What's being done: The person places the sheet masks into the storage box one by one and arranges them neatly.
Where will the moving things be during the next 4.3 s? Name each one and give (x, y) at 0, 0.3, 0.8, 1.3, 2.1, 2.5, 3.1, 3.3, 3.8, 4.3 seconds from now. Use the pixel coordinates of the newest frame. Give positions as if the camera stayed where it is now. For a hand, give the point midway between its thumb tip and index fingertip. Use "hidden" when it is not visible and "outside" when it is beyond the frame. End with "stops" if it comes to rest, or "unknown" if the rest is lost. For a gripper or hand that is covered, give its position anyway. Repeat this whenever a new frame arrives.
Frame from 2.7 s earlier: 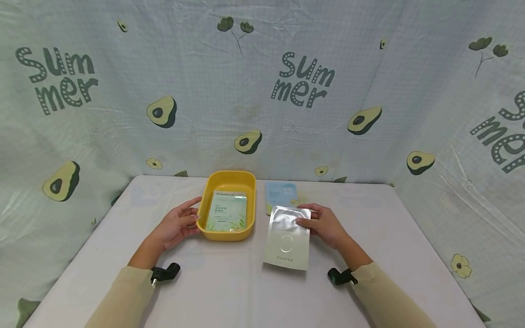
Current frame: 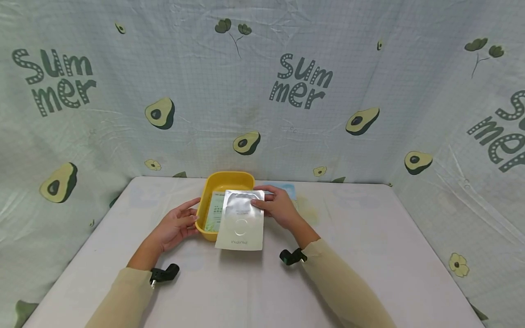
silver-white sheet mask packet: (241, 220) (237, 216) (233, 209) (230, 204) (227, 204) stops
right hand: (248, 196) (245, 192) (242, 186) (239, 182) (233, 184) (234, 185) (234, 187) (234, 188) stops

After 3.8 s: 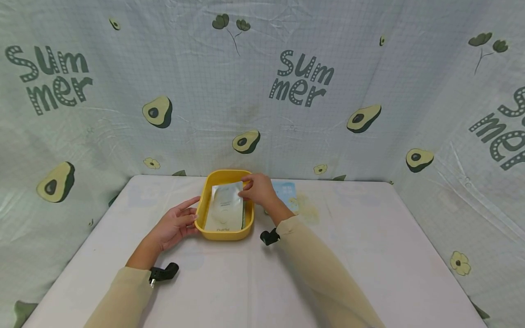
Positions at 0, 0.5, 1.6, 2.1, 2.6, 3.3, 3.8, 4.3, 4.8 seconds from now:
right hand: (236, 188) (238, 188) (254, 185) (270, 187) (288, 183) (288, 180) (286, 182) stops

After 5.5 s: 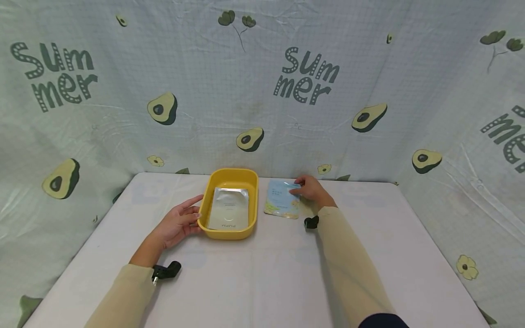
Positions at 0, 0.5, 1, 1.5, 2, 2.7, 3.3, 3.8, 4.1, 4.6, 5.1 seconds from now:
light blue floral sheet mask packet: (282, 199) (281, 200) (282, 201) (282, 200) (281, 202) (280, 210) (280, 216) (280, 222) (280, 225) (278, 232) (273, 235)
right hand: (290, 188) (290, 190) (290, 190) (290, 188) (290, 190) (288, 195) (287, 199) (286, 203) (286, 206) (284, 209) (280, 211)

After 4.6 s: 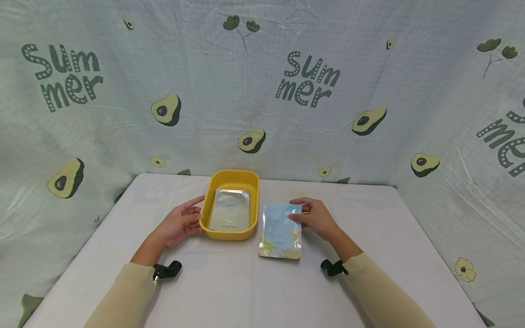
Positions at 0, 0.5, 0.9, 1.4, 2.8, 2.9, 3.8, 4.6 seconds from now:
light blue floral sheet mask packet: (281, 231) (278, 233) (268, 231) (259, 224) (234, 201) (233, 201) (230, 207) (230, 208)
right hand: (285, 210) (281, 212) (273, 209) (266, 203) (242, 182) (241, 182) (239, 189) (244, 190)

